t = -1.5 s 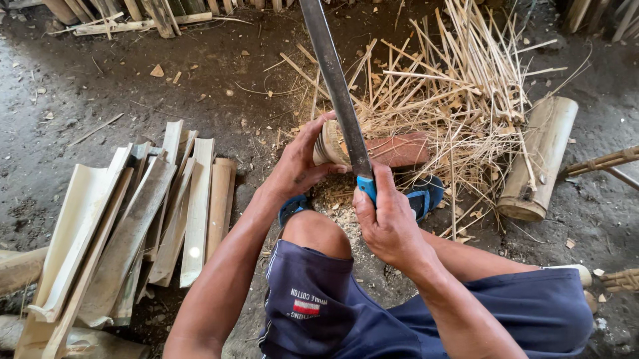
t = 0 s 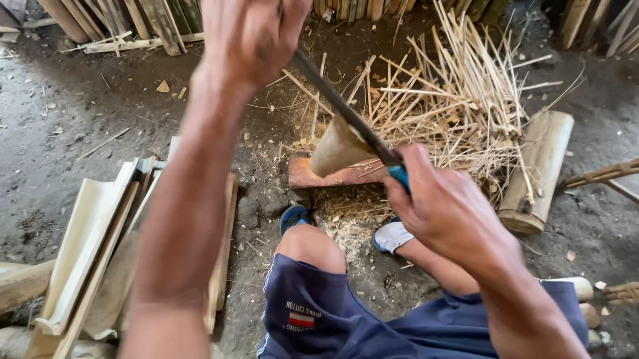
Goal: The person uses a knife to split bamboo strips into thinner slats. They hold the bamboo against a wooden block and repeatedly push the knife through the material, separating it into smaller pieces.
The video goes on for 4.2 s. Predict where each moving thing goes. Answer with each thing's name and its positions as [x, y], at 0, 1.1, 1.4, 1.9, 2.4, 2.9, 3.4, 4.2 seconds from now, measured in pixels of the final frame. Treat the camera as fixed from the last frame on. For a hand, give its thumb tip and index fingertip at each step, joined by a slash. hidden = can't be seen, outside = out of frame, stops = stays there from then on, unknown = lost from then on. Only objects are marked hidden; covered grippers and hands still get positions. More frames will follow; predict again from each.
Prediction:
machete with blue handle: [339, 105] [319, 138] [324, 140] [339, 167] [341, 151] [343, 157] [332, 151] [333, 137]
split bamboo piece: [337, 145] [340, 146] [347, 142] [334, 109] [317, 79] [319, 80] [297, 104] [313, 101]
right hand: [386, 182]/[398, 171] [363, 177]/[371, 167] [363, 180]/[364, 165] [337, 186]/[348, 182] [343, 172]/[348, 157] [344, 179]/[350, 171] [342, 190]/[345, 192] [344, 170]/[348, 171]

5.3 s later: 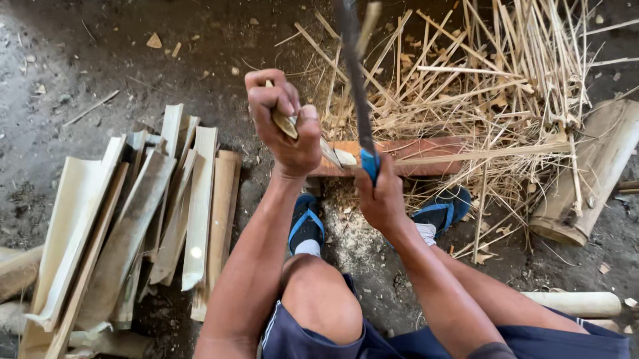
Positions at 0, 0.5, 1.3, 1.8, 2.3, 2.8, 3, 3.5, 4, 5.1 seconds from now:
machete with blue handle: [360, 105] [341, 159] [349, 181] [334, 152] [330, 143] [332, 145] [316, 137] [342, 154] [347, 168] [346, 168]
split bamboo piece: [305, 138] [312, 144] [276, 155] [309, 178] [304, 174] [298, 169] [295, 168] [288, 164] [303, 164] [302, 156]
left hand: [303, 112]/[286, 110] [294, 111]/[281, 114] [216, 123]/[199, 97] [280, 163]/[291, 149] [268, 158]/[280, 143] [254, 149]/[258, 127] [250, 150]/[248, 127] [234, 147]/[233, 123] [295, 160]/[257, 118] [308, 161]/[263, 124]
right hand: [358, 176]/[368, 166] [357, 207]/[365, 199] [359, 225]/[367, 222] [354, 239]/[363, 230] [356, 216]/[365, 214] [349, 211]/[357, 206] [330, 210]/[340, 201] [350, 195]/[359, 196] [357, 212]/[364, 212] [354, 206]/[362, 204]

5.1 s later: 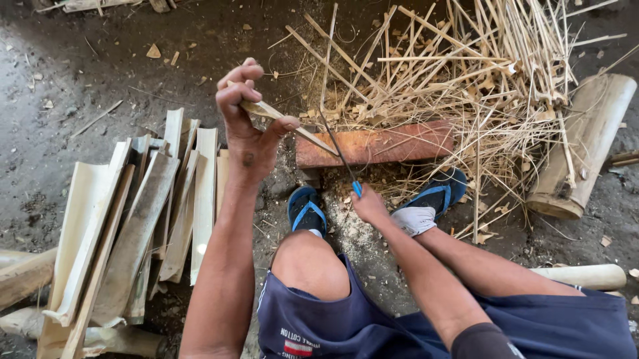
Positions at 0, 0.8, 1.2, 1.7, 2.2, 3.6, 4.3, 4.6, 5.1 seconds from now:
machete with blue handle: [340, 155] [328, 131] [351, 149] [355, 155] [354, 163] [336, 151] [335, 154] [342, 162] [299, 126]
split bamboo piece: [293, 124] [293, 120] [297, 121] [264, 106] [280, 82] [268, 126] stops
left hand: [298, 128]/[257, 96] [287, 101]/[241, 97] [284, 100]/[237, 95] [297, 123]/[279, 106] [303, 114]/[290, 101] [240, 94]/[248, 84] [237, 111]/[255, 107] [238, 104]/[255, 103] [289, 119]/[255, 87]
right hand: [350, 191]/[357, 189] [331, 177]/[336, 176] [354, 185]/[360, 186] [365, 202]/[372, 203] [362, 210]/[370, 209] [345, 190]/[352, 192] [344, 189]/[350, 186] [352, 201]/[359, 199] [332, 201]/[340, 200]

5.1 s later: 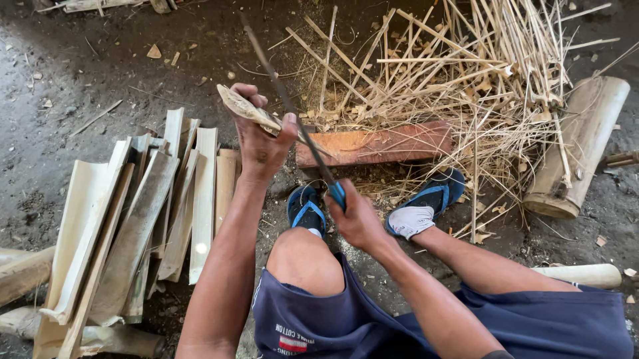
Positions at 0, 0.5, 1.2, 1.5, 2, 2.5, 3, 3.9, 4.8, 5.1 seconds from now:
machete with blue handle: [300, 125] [334, 157] [319, 117] [347, 150] [355, 163] [357, 165] [342, 130] [337, 144] [342, 144] [344, 145]
split bamboo piece: [272, 124] [274, 117] [286, 113] [287, 115] [284, 78] [311, 123] [301, 228] [302, 231] [303, 226] [254, 199]
left hand: [289, 119]/[256, 86] [284, 115]/[255, 90] [297, 99]/[246, 93] [293, 99]/[235, 89] [303, 118]/[275, 104] [312, 158]/[288, 124] [315, 175]/[323, 172] [319, 176]/[324, 175] [321, 175]/[319, 170] [297, 164]/[298, 165]
right hand: [331, 199]/[340, 199] [344, 196]/[350, 193] [329, 175]/[336, 174] [349, 187]/[356, 185] [361, 209]/[367, 212] [359, 203]/[368, 200] [353, 178]/[361, 165] [347, 174]/[355, 170] [350, 172]/[359, 170] [354, 184]/[361, 180]

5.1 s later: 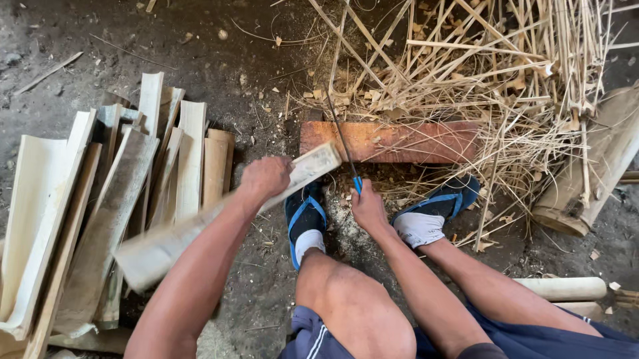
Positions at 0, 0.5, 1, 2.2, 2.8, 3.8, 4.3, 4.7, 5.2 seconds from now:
machete with blue handle: [343, 143] [331, 143] [329, 142] [350, 116] [345, 117] [332, 123] [332, 142] [335, 117] [329, 134]
split bamboo piece: [240, 207] [217, 155] [215, 162] [309, 206] [313, 206] [300, 203] [267, 219] [231, 162] [219, 154]
left hand: [291, 167]/[291, 166] [285, 141]/[282, 147] [283, 146]/[281, 151] [317, 203]/[310, 175] [319, 206]/[315, 175] [305, 203]/[307, 172] [306, 205]/[302, 170] [281, 158]/[303, 144] [269, 153]/[302, 142]
right hand: [353, 189]/[360, 184] [342, 172]/[351, 166] [341, 169]/[350, 162] [348, 175]/[356, 172] [342, 173]/[351, 166] [349, 168]/[357, 167] [352, 177]/[359, 168] [357, 167]/[364, 162] [357, 168]/[365, 158]

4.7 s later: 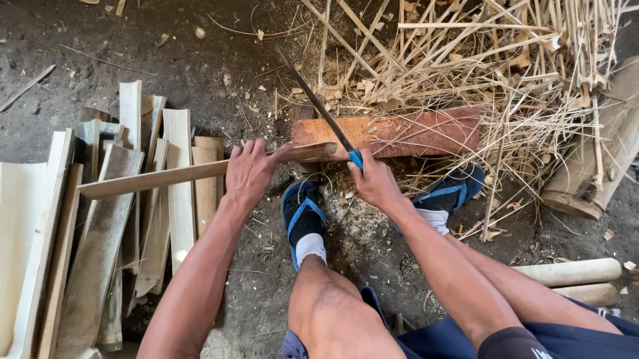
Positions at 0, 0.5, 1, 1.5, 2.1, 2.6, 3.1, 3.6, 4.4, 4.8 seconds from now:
machete with blue handle: [323, 112] [318, 131] [306, 125] [312, 113] [317, 124] [306, 86] [328, 129] [321, 114] [314, 133] [318, 132]
split bamboo piece: [215, 169] [201, 161] [192, 148] [194, 152] [203, 169] [229, 184] [278, 202] [290, 204] [293, 210] [294, 209]
left hand: [269, 159]/[291, 143] [255, 155]/[289, 141] [257, 150]/[286, 140] [256, 151]/[288, 141] [256, 157]/[290, 143] [263, 167]/[279, 146] [305, 200]/[280, 158] [297, 197]/[297, 181] [300, 197]/[301, 188] [302, 195]/[299, 182]
right hand: [350, 164]/[357, 157] [350, 164]/[358, 153] [348, 162]/[356, 153] [348, 162]/[358, 157] [342, 157]/[351, 155] [342, 155]/[349, 149] [340, 182]/[345, 181] [333, 174]/[341, 167] [324, 170]/[335, 166] [328, 174]/[337, 171]

